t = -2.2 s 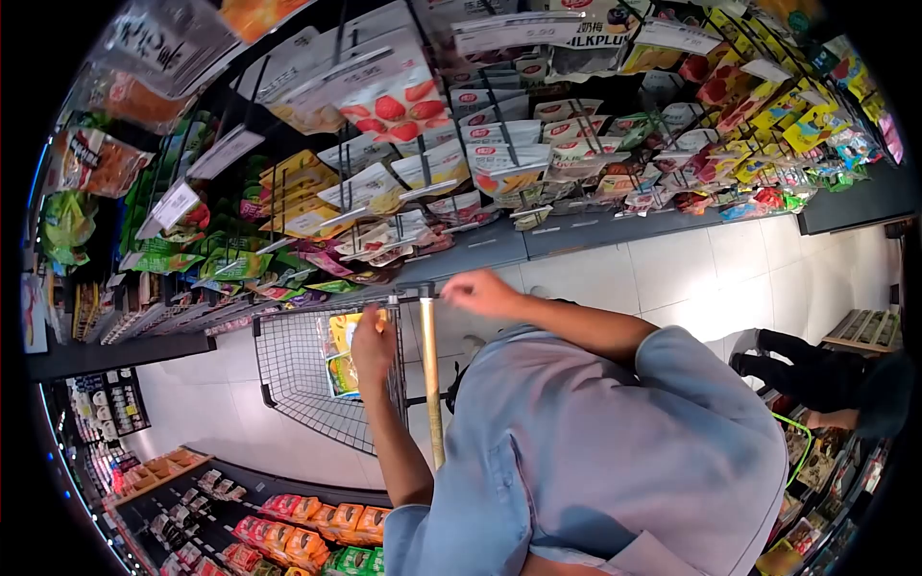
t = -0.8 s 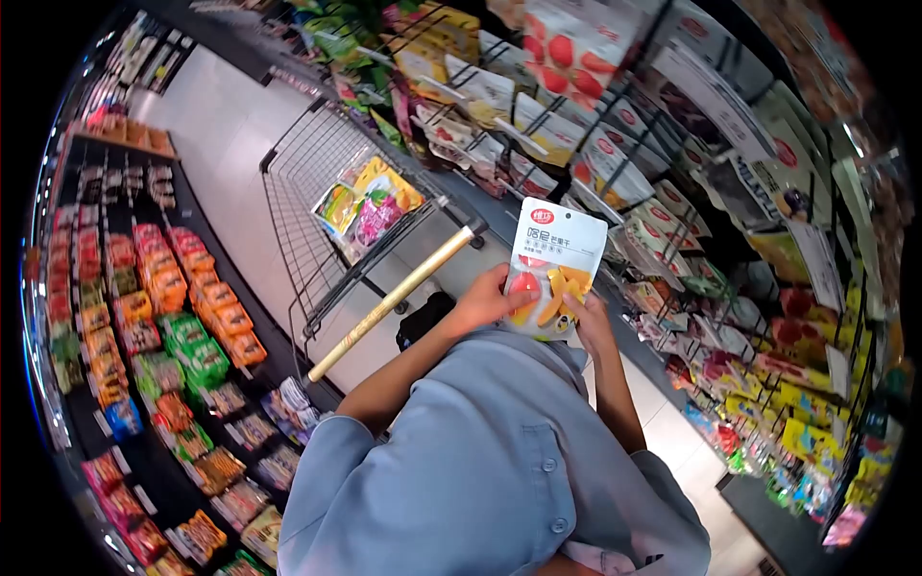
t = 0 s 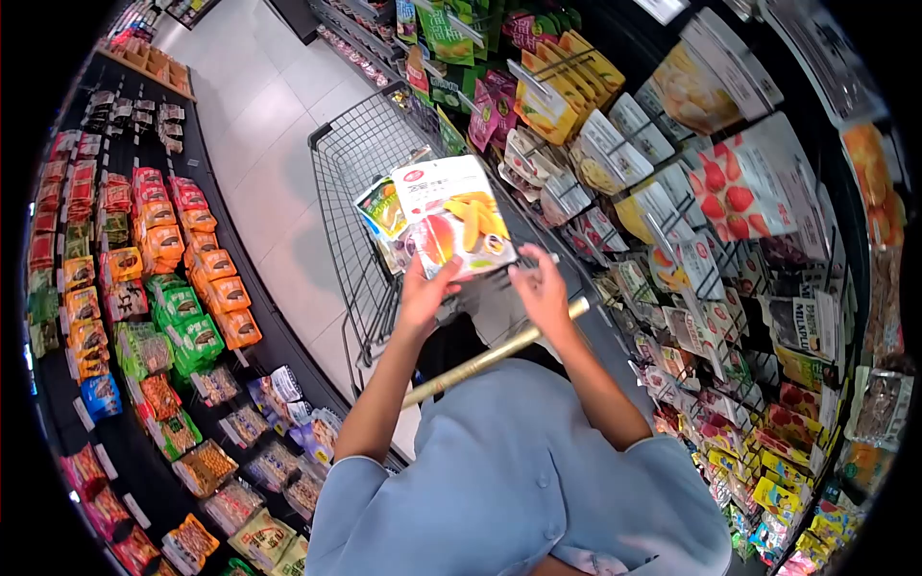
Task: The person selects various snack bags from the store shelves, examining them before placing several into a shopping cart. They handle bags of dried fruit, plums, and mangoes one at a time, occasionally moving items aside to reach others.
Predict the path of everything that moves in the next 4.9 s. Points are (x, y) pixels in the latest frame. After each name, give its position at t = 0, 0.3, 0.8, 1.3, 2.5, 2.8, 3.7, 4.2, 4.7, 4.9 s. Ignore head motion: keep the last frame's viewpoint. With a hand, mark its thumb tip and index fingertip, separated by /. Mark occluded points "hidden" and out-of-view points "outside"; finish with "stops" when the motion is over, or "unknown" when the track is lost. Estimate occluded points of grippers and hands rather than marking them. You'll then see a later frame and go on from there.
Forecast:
wire shopping cart with gold handle: (411, 238) (411, 238) (411, 213) (405, 194) (359, 142) (346, 132) (318, 102) (313, 95) stops
white dried mango bag: (454, 217) (402, 195) (393, 152) (333, 68) stops
left hand: (457, 260)/(446, 247) (412, 206)/(407, 204) (407, 163)/(397, 164) (415, 194)/(420, 202) (313, 205)/(307, 189) (294, 179)/(291, 164) (262, 134)/(262, 123) (251, 118)/(256, 113) (347, 38)/(357, 31) (385, 14)/(387, 3)
right hand: (513, 272)/(527, 248) (502, 284)/(508, 264) (491, 272)/(491, 256) (475, 253)/(477, 237) (385, 141)/(391, 120) (358, 114)/(365, 96) (315, 76)/(324, 63) (307, 75)/(319, 61) (344, 35)/(355, 29) (389, 21)/(415, 21)

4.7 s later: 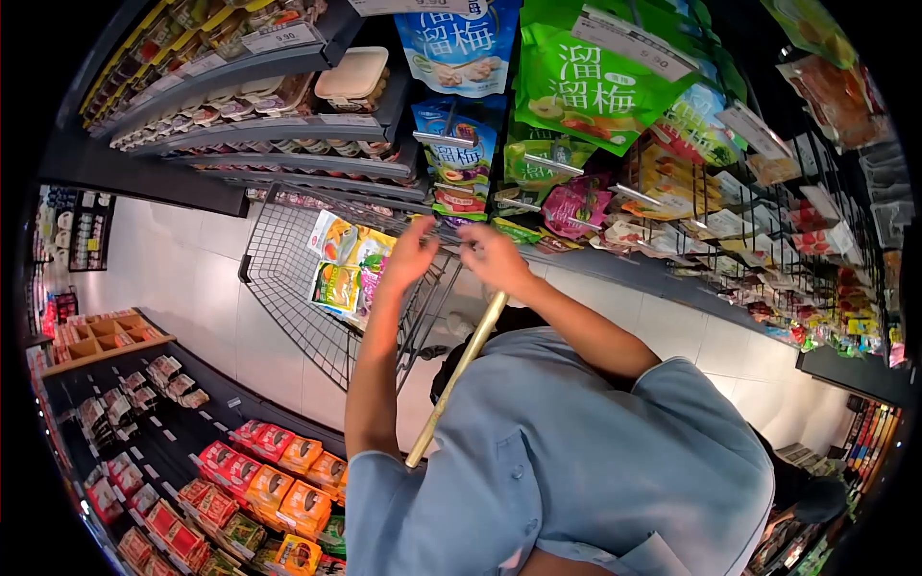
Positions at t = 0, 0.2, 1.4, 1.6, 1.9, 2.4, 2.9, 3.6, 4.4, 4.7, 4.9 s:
wire shopping cart with gold handle: (360, 285) (360, 285) (360, 285) (360, 285) (360, 285) (360, 285) (351, 280) (354, 293) (399, 299) (416, 305) (430, 314)
blue plum snack bag: (457, 150) (454, 153) (436, 218) (391, 257) (362, 279) (332, 300) (315, 278) (333, 276) stops
left hand: (436, 238)/(432, 219) (434, 170)/(412, 150) (421, 229)/(409, 224) (393, 277)/(361, 262) (377, 320)/(371, 311) (340, 315)/(336, 313) (330, 294)/(322, 296) (405, 348)/(404, 341) (437, 347)/(449, 348) (457, 363)/(471, 365) (475, 368)/(485, 369)
right hand: (463, 250)/(462, 230) (479, 189)/(497, 168) (476, 204)/(472, 201) (416, 220)/(408, 215) (375, 252)/(380, 246) (389, 303)/(389, 285) (388, 300)/(393, 298) (425, 311)/(417, 292) (521, 324)/(503, 293) (537, 344)/(522, 313) (555, 348)/(540, 320)

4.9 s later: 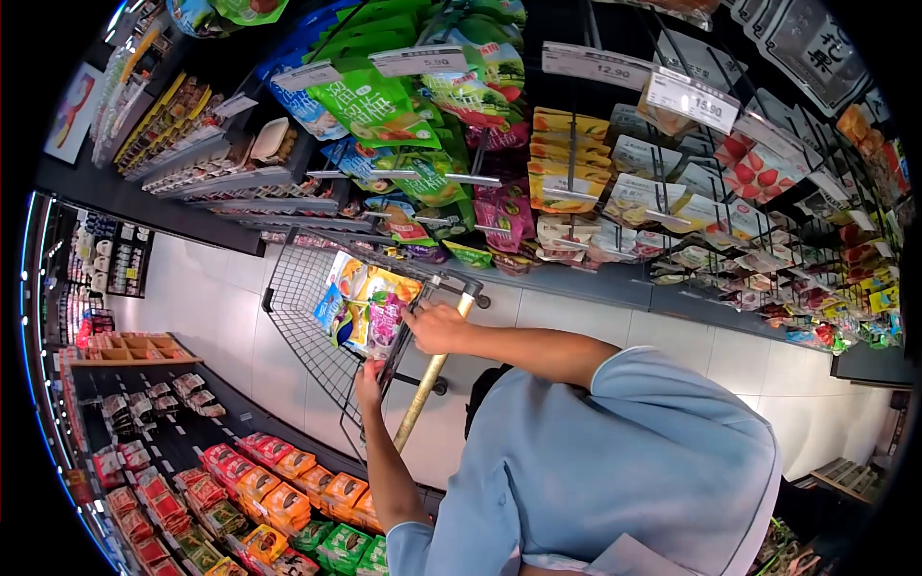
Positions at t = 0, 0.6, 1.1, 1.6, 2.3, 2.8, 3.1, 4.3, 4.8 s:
wire shopping cart with gold handle: (367, 324) (411, 336) (449, 347) (493, 349) (574, 360) (607, 367) (634, 372) (655, 380) (655, 380)
yellow and purple Minion snack bag: hidden hidden hidden hidden (822, 298) (822, 298) (822, 298) (841, 311) (842, 339)
left hand: (366, 357)/(384, 362) (428, 375)/(444, 376) (495, 384)/(501, 388) (547, 390)/(550, 390) (635, 401)/(635, 402) (677, 407)/(673, 407) (686, 414)/(687, 413) (823, 309)/(817, 307) (812, 347)/(806, 345)
right hand: (423, 337)/(409, 310) (502, 352)/(485, 329) (572, 357)/(553, 336) (632, 366)/(619, 346) (712, 377)/(710, 373) (737, 383)/(737, 378) (769, 394)/(768, 388) (833, 318)/(829, 315) (820, 348)/(816, 345)

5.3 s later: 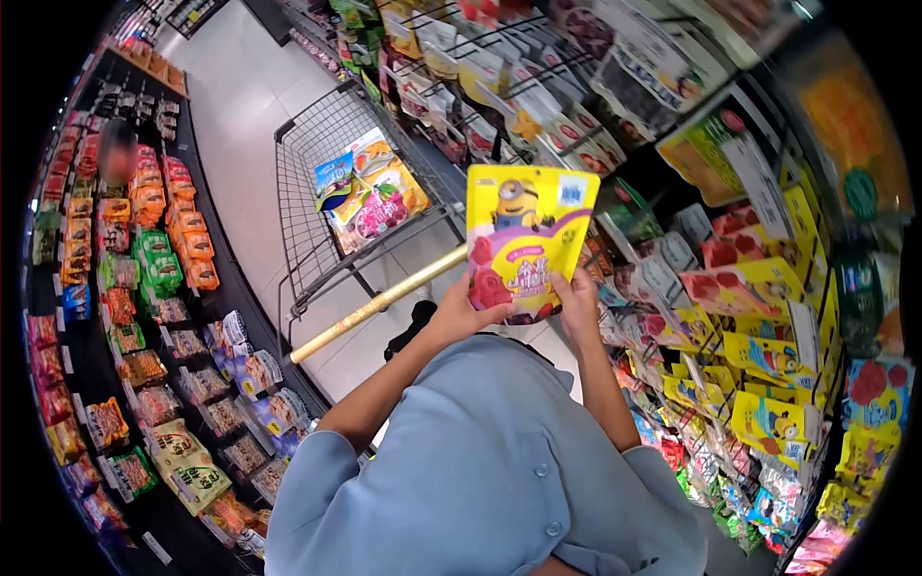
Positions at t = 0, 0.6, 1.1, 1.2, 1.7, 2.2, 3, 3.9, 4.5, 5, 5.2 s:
wire shopping cart with gold handle: (363, 209) (363, 209) (358, 194) (356, 192) (352, 191) (323, 160) (323, 160) (323, 160) (309, 146) (300, 136) (295, 133)
yellow and purple Minion snack bag: (526, 242) (358, 186) (387, 185) (359, 161) stops
white dried strawberry bag: outside outside outside outside outside outside (463, 14) (347, 140) (306, 200) (311, 194) (307, 187)
left hand: (512, 303)/(500, 269) (361, 199)/(357, 197) (385, 221)/(384, 223) (385, 222)/(384, 221) (368, 214)/(369, 215) (385, 64)/(386, 66) outside (300, 109)/(301, 105) (284, 175)/(283, 174) (309, 180)/(308, 185) (315, 169)/(315, 175)
right hand: (551, 271)/(547, 264) (395, 223)/(407, 199) (390, 214)/(398, 198) (388, 214)/(396, 199) (375, 198)/(383, 187) (433, 83)/(443, 77) (445, 20)/(452, 22) (335, 113)/(338, 121) (319, 119)/(325, 118) stops

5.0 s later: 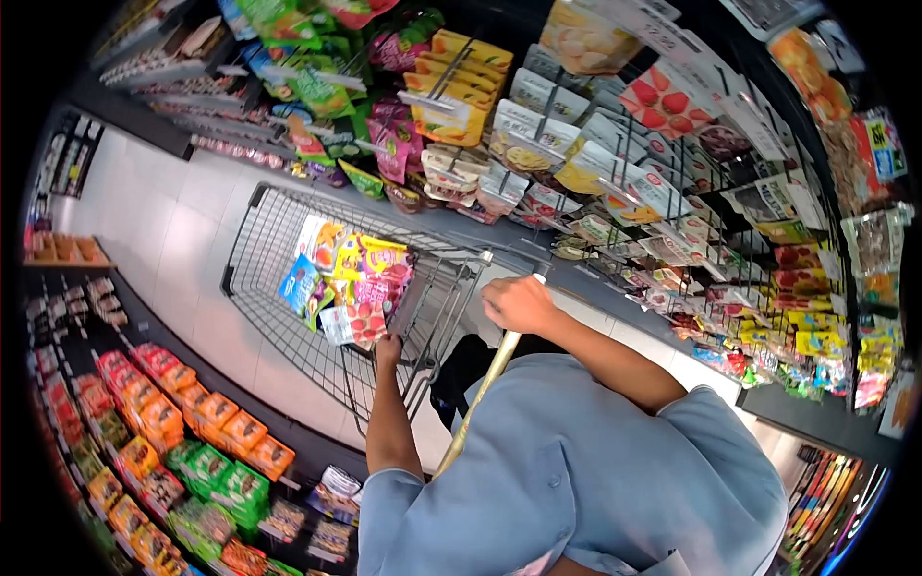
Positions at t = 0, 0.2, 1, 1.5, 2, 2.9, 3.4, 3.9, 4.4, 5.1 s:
wire shopping cart with gold handle: (363, 295) (360, 297) (353, 296) (362, 299) (411, 306) (487, 338) (499, 350) stops
yellow and pink Minion snack bag: (805, 303) (805, 303) (805, 303) (805, 303) (805, 303) (805, 303) (805, 303) (801, 308) (805, 348) (622, 398)
left hand: (396, 334)/(393, 337) (401, 320)/(398, 324) (459, 326)/(438, 304) (467, 339)/(451, 314) (511, 347)/(504, 330) (574, 376)/(554, 364) (779, 352)/(782, 336) (799, 321)/(796, 310) (805, 373)/(801, 362) (640, 418)/(614, 414)
right hand: (490, 305)/(498, 301) (488, 304)/(497, 302) (492, 303)/(501, 300) (515, 315)/(521, 310) (592, 374)/(594, 355) (654, 399)/(654, 386) (773, 348)/(771, 344) (800, 327)/(804, 315) (792, 369)/(787, 348) (647, 383)/(641, 362)

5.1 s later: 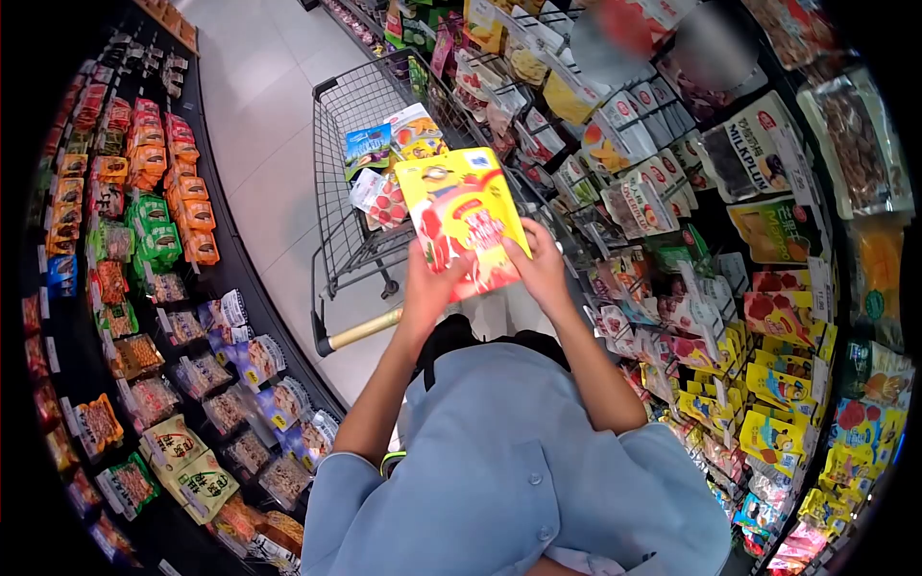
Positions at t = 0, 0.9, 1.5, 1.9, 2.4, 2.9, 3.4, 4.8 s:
wire shopping cart with gold handle: (396, 194) (400, 179) (384, 155) (364, 123) (345, 96) (334, 79) (335, 71) (335, 71)
yellow and pink Minion snack bag: (464, 223) (392, 179) (350, 143) stops
green plum snack bag: hidden hidden outside outside outside outside outside (337, 23)
left hand: (469, 252)/(444, 235) (391, 212)/(383, 203) (374, 182)/(363, 200) (343, 127)/(336, 142) (316, 86)/(315, 94) (306, 60)/(305, 69) outside (321, 19)/(321, 18)
right hand: (506, 241)/(515, 223) (440, 210)/(445, 206) (409, 168)/(416, 174) (372, 115)/(380, 119) (345, 69)/(352, 74) (331, 43)/(335, 46) (352, 1)/outside (347, 13)/(353, 16)

